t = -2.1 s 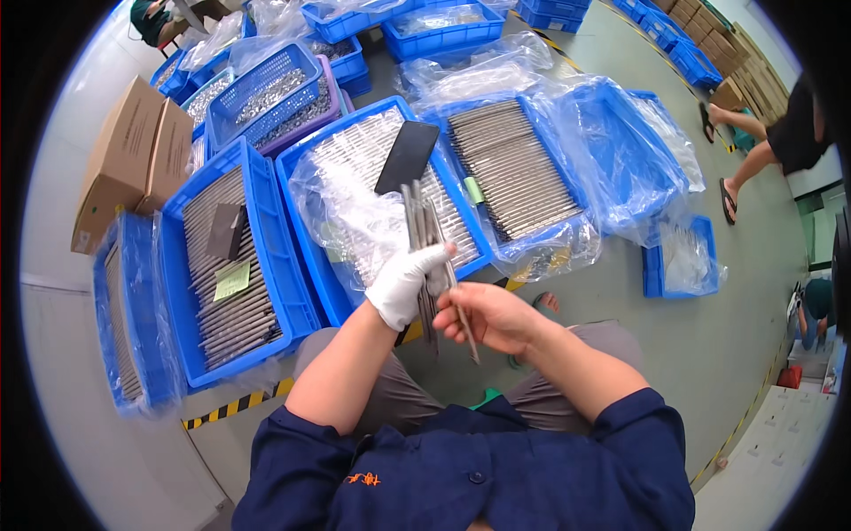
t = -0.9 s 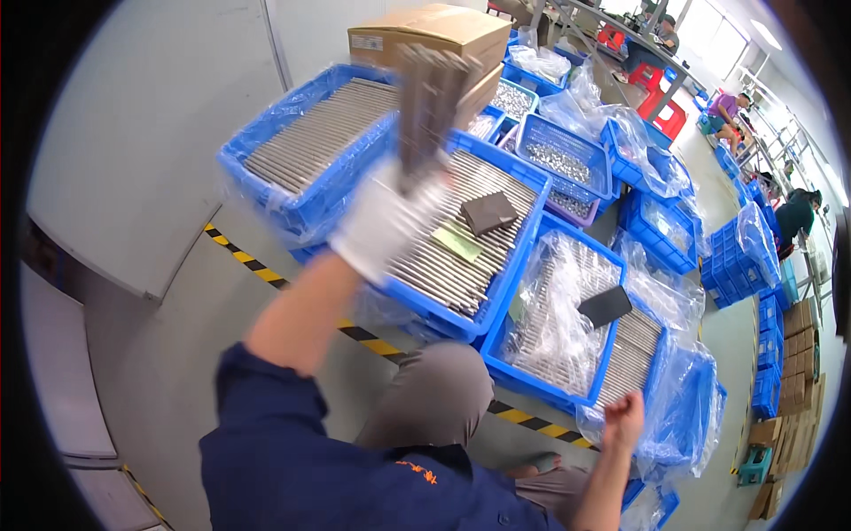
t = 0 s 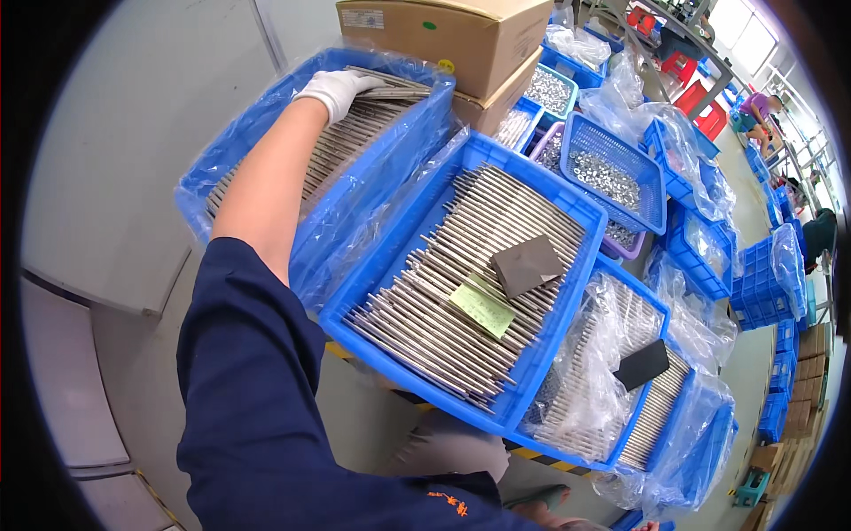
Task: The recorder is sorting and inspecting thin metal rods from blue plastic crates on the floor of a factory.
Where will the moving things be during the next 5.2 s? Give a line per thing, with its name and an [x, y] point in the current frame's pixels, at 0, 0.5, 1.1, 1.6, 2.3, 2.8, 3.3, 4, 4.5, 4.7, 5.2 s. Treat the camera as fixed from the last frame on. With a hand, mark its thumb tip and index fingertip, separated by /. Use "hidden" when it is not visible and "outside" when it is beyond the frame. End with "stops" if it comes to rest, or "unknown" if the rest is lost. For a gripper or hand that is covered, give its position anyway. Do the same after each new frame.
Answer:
bundle of thin metal rods: hidden hidden hidden hidden hidden hidden [679, 387] [654, 370] [645, 374] [650, 381] [647, 369]
left hand: [338, 99]/[377, 81] [330, 101]/[363, 91] [383, 82]/[387, 78] [396, 91]/[387, 85] [344, 88]/[331, 89] [682, 121]/[690, 97] [661, 401]/[662, 388] [635, 371]/[640, 357] [631, 376]/[628, 373] [635, 373]/[636, 366] [637, 365]/[639, 355]
right hand: [651, 523]/[645, 525] [645, 521]/[639, 523] [641, 525]/[635, 527] [652, 507]/[647, 510] [656, 517]/[646, 527] [661, 496]/[655, 495] [650, 521]/[645, 521] [649, 519]/[644, 519] [647, 513]/[642, 511] stops

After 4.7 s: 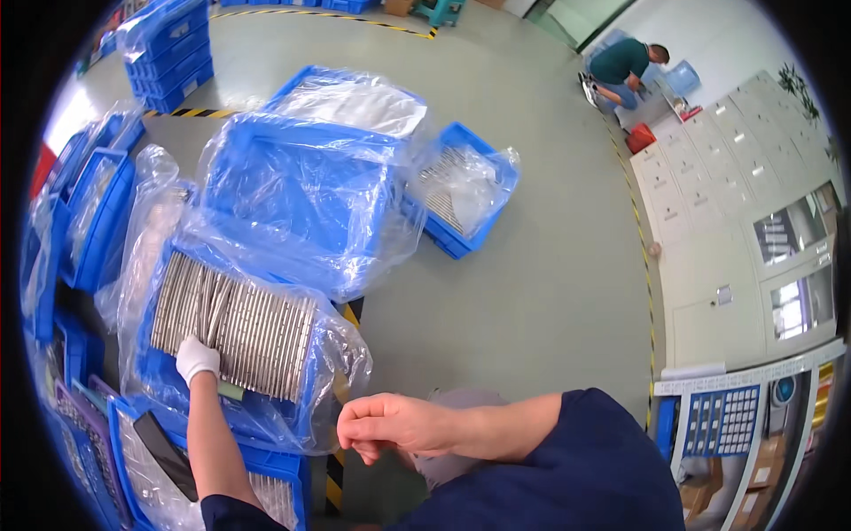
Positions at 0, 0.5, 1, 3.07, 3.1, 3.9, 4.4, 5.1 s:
bundle of thin metal rods: [209, 312] [201, 313] [175, 375] outside outside outside outside outside
left hand: [204, 351]/[197, 348] [196, 342]/[188, 335] [204, 411]/[202, 402] outside outside outside outside outside/[288, 530]
right hand: [347, 423]/[347, 441] [349, 423]/[342, 439] [335, 443]/[300, 430] [268, 505]/[268, 500] [269, 502]/[271, 500] [256, 475]/[247, 467] [281, 496]/[263, 481] [282, 517]/[266, 505]

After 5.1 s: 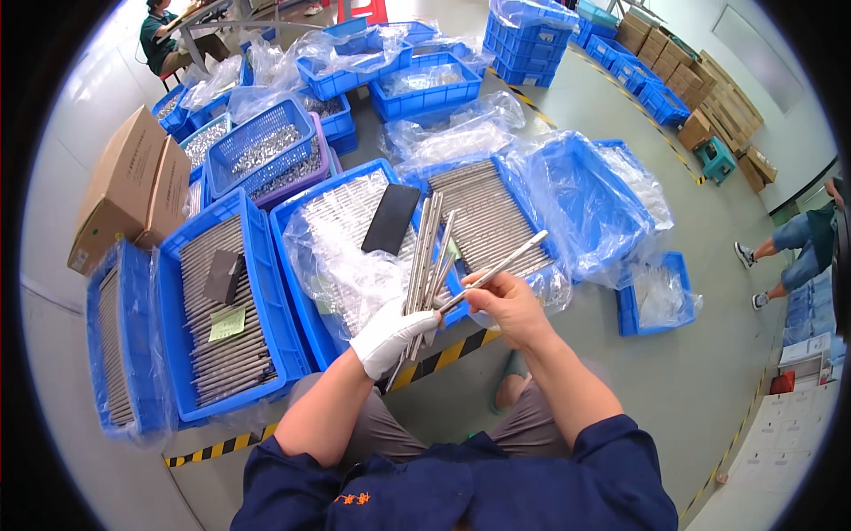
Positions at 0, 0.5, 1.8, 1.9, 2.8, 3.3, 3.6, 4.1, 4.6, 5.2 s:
bundle of thin metal rods: [424, 279] [408, 274] [426, 286] [420, 286] [396, 275] [438, 301] [436, 297] [422, 294] [414, 295] [466, 307]
left hand: [437, 319]/[440, 312] [431, 308]/[436, 301] [447, 320]/[446, 308] [440, 307]/[443, 300] [416, 294]/[414, 275] [446, 336]/[447, 327] [446, 332]/[447, 322] [438, 307]/[442, 306] [436, 320]/[437, 300] [480, 323]/[480, 324]
right hand: [468, 294]/[463, 282] [473, 300]/[465, 304] [469, 288]/[466, 284] [450, 304]/[445, 299] [419, 426]/[416, 423] [544, 260]/[531, 253] [536, 265]/[530, 256] [475, 282]/[470, 274] [427, 354]/[422, 359] [552, 248]/[539, 246]

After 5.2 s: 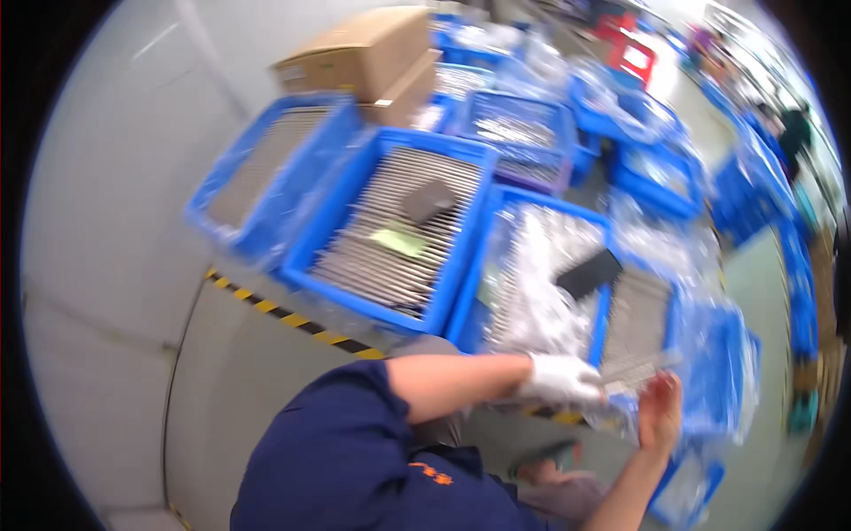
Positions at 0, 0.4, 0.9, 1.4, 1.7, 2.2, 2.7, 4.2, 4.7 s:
bundle of thin metal rods: [592, 382] [579, 397] [578, 392] [577, 370] [572, 356] [552, 322] [569, 396] [564, 395] [558, 392]
left hand: [600, 403]/[592, 402] [601, 406]/[587, 413] [601, 399]/[592, 404] [600, 375]/[588, 381] [590, 378]/[596, 366] [577, 323]/[579, 309] [565, 415]/[573, 417] [551, 402]/[556, 404] [551, 402]/[557, 399]
right hand: [676, 385]/[670, 377] [680, 384]/[678, 369] [635, 384]/[638, 374] [631, 376]/[627, 370] [577, 392]/[567, 393] [515, 457]/[509, 447] [674, 383]/[668, 370] [643, 378]/[639, 372] [592, 381]/[593, 372]

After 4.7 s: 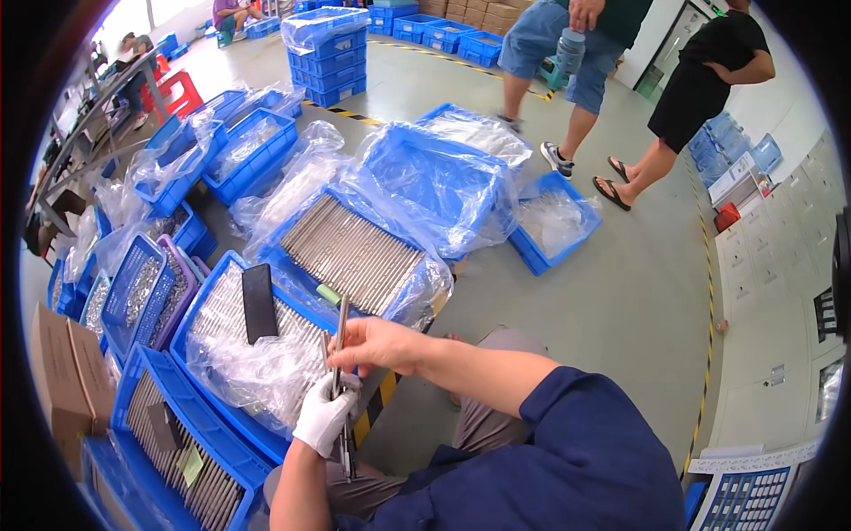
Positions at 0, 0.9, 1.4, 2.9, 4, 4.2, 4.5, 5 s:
bundle of thin metal rods: [340, 392] [291, 391] [296, 382] hidden [99, 468] [99, 469] [98, 463] [98, 462]
left hand: [355, 395]/[355, 387] [303, 370]/[285, 334] [290, 357]/[295, 361] unknown
right hand: [334, 362]/[330, 353] [345, 319]/[339, 331] [346, 431]/[345, 435] [453, 239]/[453, 247] [507, 240]/[505, 240] [504, 243]/[503, 242] [503, 250]/[504, 248] [506, 244]/[507, 250]

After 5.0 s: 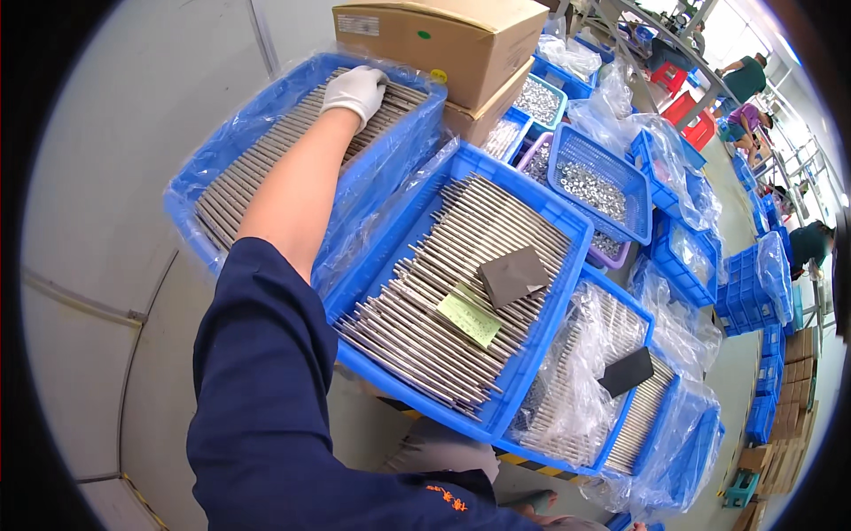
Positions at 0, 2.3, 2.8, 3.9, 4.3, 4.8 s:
bundle of thin metal rods: hidden hidden [665, 395] [641, 367] [647, 373] [677, 389]
left hand: [381, 84]/[381, 78] [605, 503]/[615, 496] [644, 414]/[646, 405] [625, 368]/[622, 365] [636, 370]/[637, 364] [664, 402]/[656, 404]

